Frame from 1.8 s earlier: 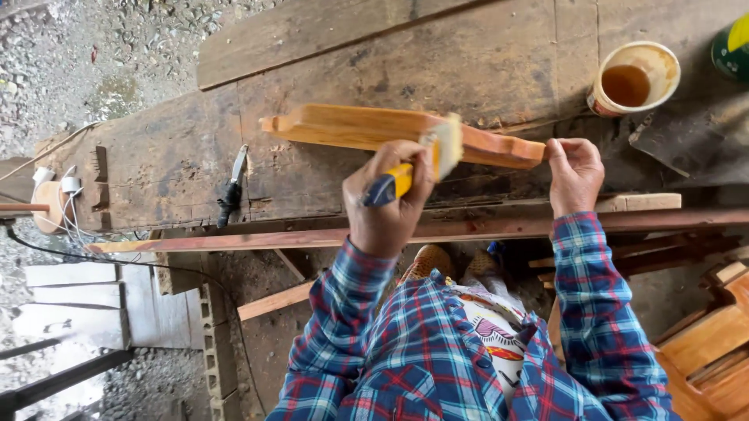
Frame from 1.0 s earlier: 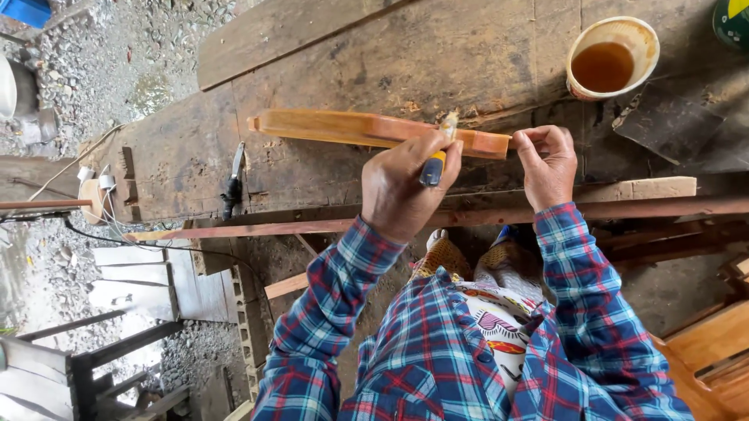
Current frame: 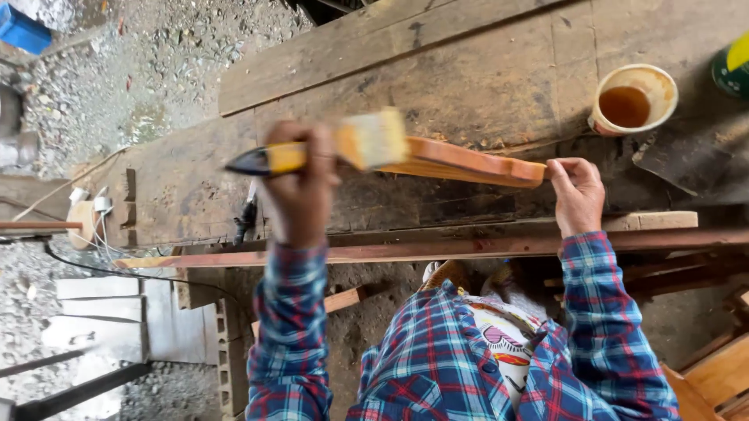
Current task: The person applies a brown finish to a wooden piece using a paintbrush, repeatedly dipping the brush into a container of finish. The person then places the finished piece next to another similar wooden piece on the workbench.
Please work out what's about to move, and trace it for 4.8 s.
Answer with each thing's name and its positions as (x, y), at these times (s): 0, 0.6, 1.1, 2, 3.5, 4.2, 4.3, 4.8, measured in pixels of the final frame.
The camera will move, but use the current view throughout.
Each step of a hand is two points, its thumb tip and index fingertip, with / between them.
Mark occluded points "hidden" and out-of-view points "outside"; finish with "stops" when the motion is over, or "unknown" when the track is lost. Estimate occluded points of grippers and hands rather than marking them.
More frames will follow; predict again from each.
yellow-handled paintbrush: (328, 149) (314, 145) (278, 141) (191, 141) (224, 158) (215, 146) (215, 146) (205, 149)
curved varnished wooden panel: (412, 157) (418, 157) (429, 161) (438, 151) (443, 147) (445, 143) (443, 143) (443, 149)
left hand: (320, 130)/(321, 147) (309, 124)/(303, 139) (274, 125)/(276, 138) (179, 126)/(194, 137) (217, 145)/(222, 151) (211, 136)/(222, 142) (211, 135)/(223, 139) (199, 133)/(209, 137)
right hand: (551, 162)/(556, 161) (562, 160)/(563, 164) (569, 161)/(571, 166) (573, 160)/(568, 167) (578, 160)/(577, 166) (583, 162)/(581, 168) (581, 161)/(580, 168) (575, 162)/(572, 165)

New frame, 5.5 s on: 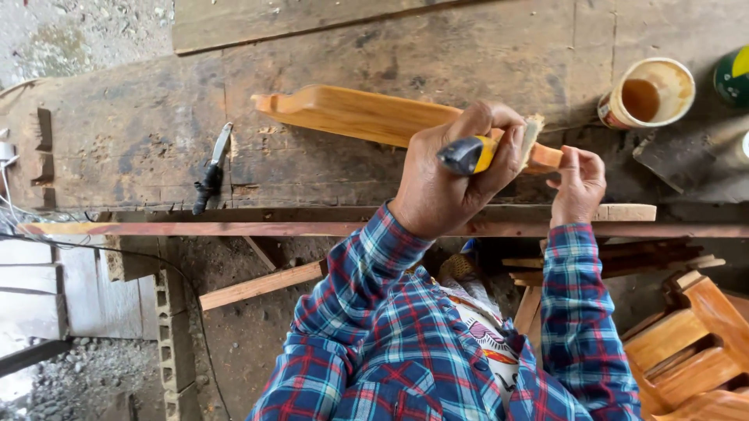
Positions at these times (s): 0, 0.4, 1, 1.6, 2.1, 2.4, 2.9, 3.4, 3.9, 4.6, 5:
yellow-handled paintbrush: (496, 149) (388, 125) (535, 141) (584, 148) (595, 167) (549, 146) (502, 137) (516, 162) (485, 156) (328, 101) (320, 120)
curved varnished wooden panel: (400, 122) (412, 129) (415, 130) (434, 134) (421, 134) (418, 132) (424, 135) (416, 132) (416, 128) (414, 130) (411, 132)
left hand: (511, 137)/(514, 128) (392, 103)/(398, 97) (544, 117)/(552, 116) (595, 127)/(602, 127) (609, 155)/(608, 151) (563, 128)/(561, 133) (513, 116)/(505, 123) (526, 149)/(521, 151) (494, 135)/(482, 145) (327, 78)/(325, 87) (316, 93)/(315, 116)
right hand: (569, 150)/(570, 153) (560, 148)/(560, 152) (555, 153)/(555, 152) (557, 155)/(558, 152) (554, 155)/(554, 153) (555, 154)/(554, 153) (555, 154)/(554, 155) (556, 154)/(554, 154) (558, 152)/(556, 153) (562, 153)/(560, 152) (565, 152)/(565, 155)

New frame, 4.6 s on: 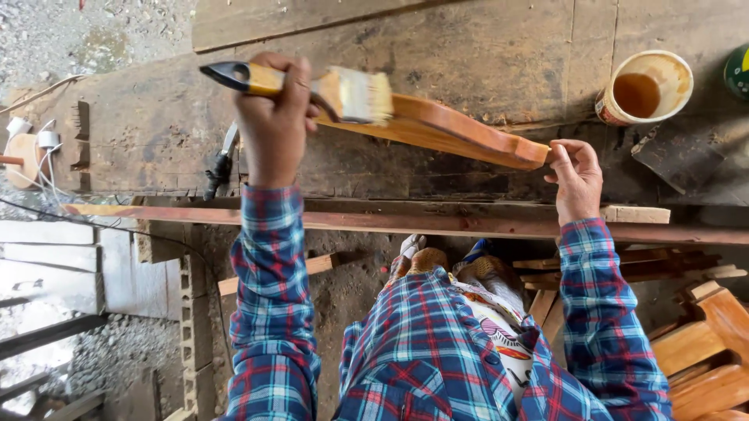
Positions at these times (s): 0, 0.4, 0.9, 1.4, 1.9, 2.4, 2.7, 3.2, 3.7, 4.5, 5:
yellow-handled paintbrush: (304, 89) (292, 105) (213, 90) (203, 101) (212, 103) (202, 99) (178, 93) (178, 92) (197, 98) (207, 105) (340, 139)
curved varnished wooden panel: (410, 123) (405, 127) (411, 119) (412, 116) (411, 115) (409, 114) (408, 116) (412, 118) (413, 120) (409, 117) (392, 116)
left hand: (301, 67)/(303, 76) (287, 79)/(288, 101) (199, 75)/(211, 78) (190, 87)/(202, 95) (200, 90)/(209, 101) (203, 86)/(207, 103) (172, 81)/(184, 87) (164, 80)/(183, 86) (201, 85)/(205, 104) (199, 86)/(215, 100) (339, 122)/(340, 87)
right hand: (556, 148)/(555, 147) (562, 147)/(562, 150) (573, 143)/(571, 148) (581, 146)/(578, 152) (581, 147)/(577, 153) (579, 145)/(575, 152) (578, 147)/(573, 154) (582, 149)/(579, 153) (581, 150)/(577, 155) (565, 144)/(567, 147) (561, 137)/(557, 145)

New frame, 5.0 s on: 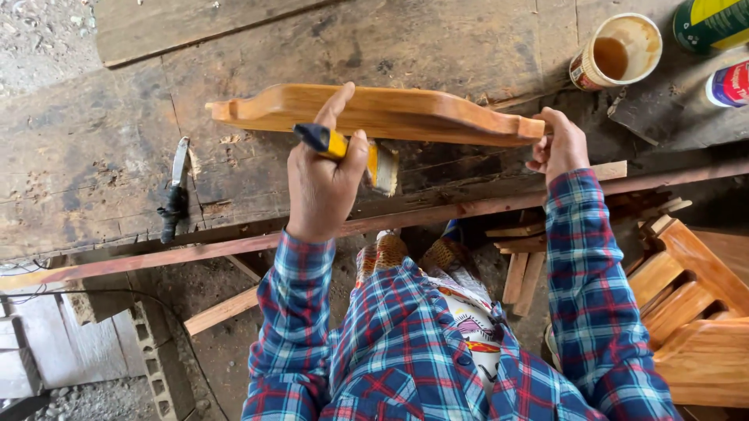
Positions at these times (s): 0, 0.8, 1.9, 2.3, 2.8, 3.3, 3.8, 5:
yellow-handled paintbrush: (351, 154) (375, 172) (372, 269) (382, 261) (368, 265) (448, 189) (439, 165) (497, 155)
curved varnished wooden panel: (377, 115) (386, 134) (378, 181) (391, 172) (386, 165) (384, 165) (384, 165) (389, 169)
left hand: (347, 135)/(343, 94) (375, 153)/(372, 110) (375, 256)/(358, 213) (385, 253)/(368, 220) (369, 251)/(375, 246) (449, 178)/(455, 189) (442, 155)/(436, 156) (505, 145)/(501, 142)
right hand: (543, 110)/(537, 119) (538, 124)/(551, 134) (542, 159)/(550, 148) (546, 150)/(553, 141) (542, 136)/(548, 129) (590, 146)/(582, 145) (572, 188)/(565, 182) (550, 152)/(541, 147)

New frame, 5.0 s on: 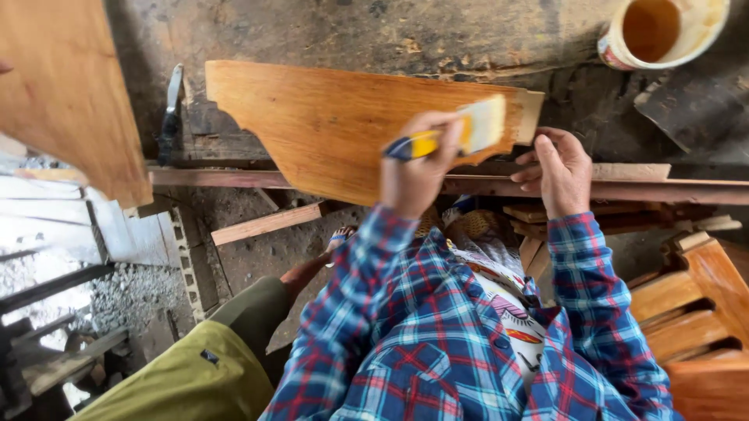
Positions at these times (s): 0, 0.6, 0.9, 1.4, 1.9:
yellow-handled paintbrush: (447, 136) (360, 116) (425, 94) (476, 113) (244, 120)
curved varnished wooden panel: (366, 126) (370, 125) (368, 126) (368, 127) (383, 126)
left hand: (458, 126)/(455, 122) (361, 106)/(364, 108) (435, 84)/(437, 89) (490, 108)/(489, 109) (239, 109)/(245, 108)

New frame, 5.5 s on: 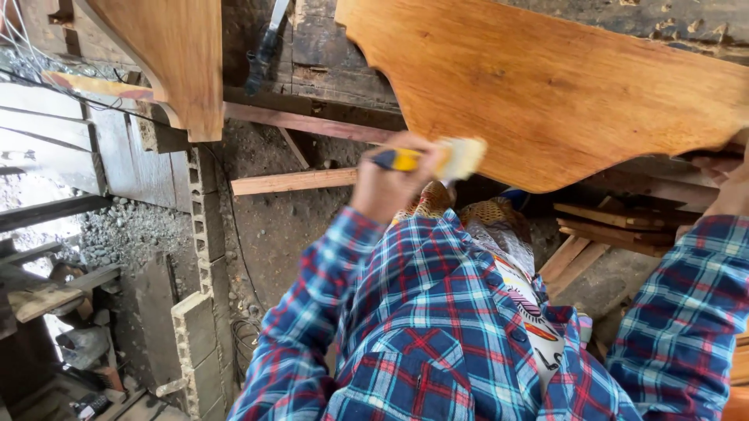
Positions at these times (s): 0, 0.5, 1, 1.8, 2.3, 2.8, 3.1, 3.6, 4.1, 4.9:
yellow-handled paintbrush: (426, 160) (486, 183) (299, 76) (337, 132) (369, 168) (316, 110) outside outside outside outside
curved varnished wooden panel: hidden hidden (546, 88) (543, 82) (540, 82) (561, 51) (594, 32) (577, 43) (574, 14) outside
left hand: (440, 154)/(437, 154) (498, 179)/(496, 177) (299, 56)/(306, 71) (349, 124)/(356, 127) (383, 153)/(390, 161) (320, 95)/(331, 111) outside outside outside outside

